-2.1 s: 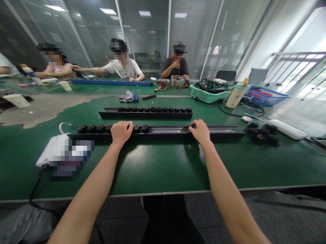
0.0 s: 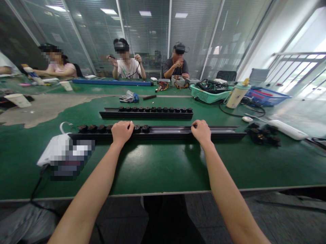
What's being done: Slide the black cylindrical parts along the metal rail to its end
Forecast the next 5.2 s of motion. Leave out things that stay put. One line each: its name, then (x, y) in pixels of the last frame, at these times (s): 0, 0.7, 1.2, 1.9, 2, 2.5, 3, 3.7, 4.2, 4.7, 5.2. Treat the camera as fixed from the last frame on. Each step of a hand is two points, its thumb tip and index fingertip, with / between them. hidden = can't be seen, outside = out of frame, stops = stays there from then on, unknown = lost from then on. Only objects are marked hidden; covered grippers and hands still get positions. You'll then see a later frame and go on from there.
black cylindrical part: (196, 126) (196, 126) (197, 126) (198, 126) (198, 126) (198, 126) (200, 126) (201, 126) (203, 126) (204, 126) (206, 126)
right hand: (194, 127)/(192, 126) (194, 127)/(193, 126) (196, 127)/(195, 126) (196, 127)/(196, 126) (196, 127)/(195, 126) (196, 127)/(195, 126) (198, 127)/(197, 126) (200, 127)/(199, 126) (201, 127)/(200, 126) (202, 127)/(202, 126) (204, 127)/(203, 125)

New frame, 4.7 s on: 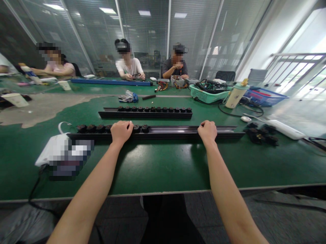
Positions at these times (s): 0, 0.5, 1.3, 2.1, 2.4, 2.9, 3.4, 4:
black cylindrical part: (203, 126) (205, 126) (207, 126) (207, 125) (208, 125) (210, 126) (211, 126) (215, 126)
right hand: (202, 127)/(201, 125) (203, 127)/(203, 125) (205, 127)/(205, 125) (206, 127)/(205, 125) (207, 127)/(205, 125) (210, 127)/(207, 125) (211, 127)/(209, 125) (213, 128)/(210, 125)

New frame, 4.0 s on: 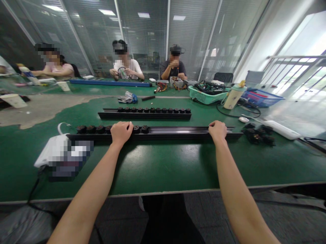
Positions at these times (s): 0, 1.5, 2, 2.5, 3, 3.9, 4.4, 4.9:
black cylindrical part: (213, 126) (222, 129) (223, 129) (225, 129) (227, 129) (230, 130) (231, 131) (232, 130)
right hand: (212, 128)/(209, 126) (216, 127)/(214, 126) (218, 126)/(216, 126) (220, 126)/(218, 126) (222, 126)/(221, 124) (225, 129)/(223, 125) (227, 128)/(224, 125) (228, 128)/(226, 125)

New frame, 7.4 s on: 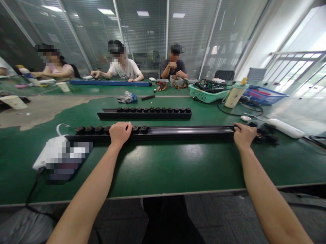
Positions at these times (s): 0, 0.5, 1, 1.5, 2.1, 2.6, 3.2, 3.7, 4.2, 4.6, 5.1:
right hand: (237, 128)/(235, 124) (237, 128)/(236, 124) (239, 128)/(237, 124) (239, 128)/(238, 124) (241, 128)/(239, 123) (241, 128)/(240, 124) (242, 128)/(241, 124) (242, 129)/(239, 127) (244, 129)/(241, 126) (245, 130)/(250, 132) (187, 129)/(187, 122)

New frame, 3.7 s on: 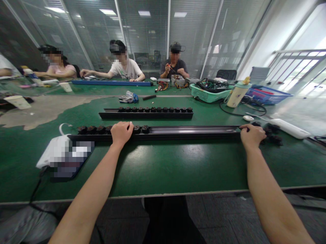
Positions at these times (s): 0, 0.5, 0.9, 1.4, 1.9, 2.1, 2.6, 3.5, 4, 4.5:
right hand: (245, 129)/(241, 127) (247, 129)/(244, 126) (247, 131)/(252, 132) (189, 129)/(189, 122) (142, 130)/(138, 126) (142, 131)/(138, 127) (145, 131)/(139, 127) stops

